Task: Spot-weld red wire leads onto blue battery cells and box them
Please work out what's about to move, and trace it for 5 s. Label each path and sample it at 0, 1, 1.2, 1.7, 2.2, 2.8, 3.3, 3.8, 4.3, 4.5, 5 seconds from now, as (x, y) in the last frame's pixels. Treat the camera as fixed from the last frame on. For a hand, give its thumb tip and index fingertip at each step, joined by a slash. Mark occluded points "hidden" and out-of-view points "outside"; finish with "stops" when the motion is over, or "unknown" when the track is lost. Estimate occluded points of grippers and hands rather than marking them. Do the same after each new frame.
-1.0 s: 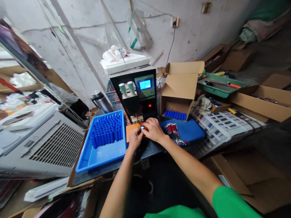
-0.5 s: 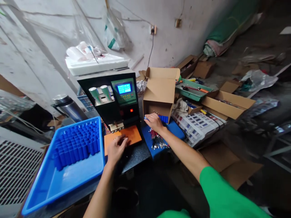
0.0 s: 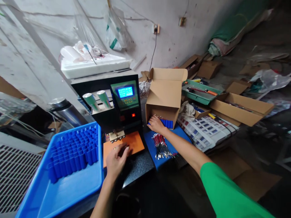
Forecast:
red wire lead: hidden hidden hidden hidden (153, 139) (162, 134) (160, 150) (133, 182) (129, 187) (127, 190) (127, 193)
left hand: (128, 148)/(127, 146) (130, 146)/(128, 144) (130, 146)/(128, 143) (129, 147)/(128, 145) (129, 148)/(128, 145) (128, 148)/(127, 146) (131, 160)/(131, 157) (133, 198)/(140, 178) (128, 197)/(131, 195) (125, 200)/(129, 200) (123, 206)/(125, 207)
right hand: (148, 125)/(150, 124) (169, 130)/(167, 129) (165, 133)/(165, 134) (155, 139)/(153, 137) (153, 139)/(155, 142) (158, 131)/(160, 132) (157, 148)/(159, 143) (130, 183)/(135, 172) (125, 189)/(130, 180) (123, 198)/(128, 186) (119, 211)/(127, 200)

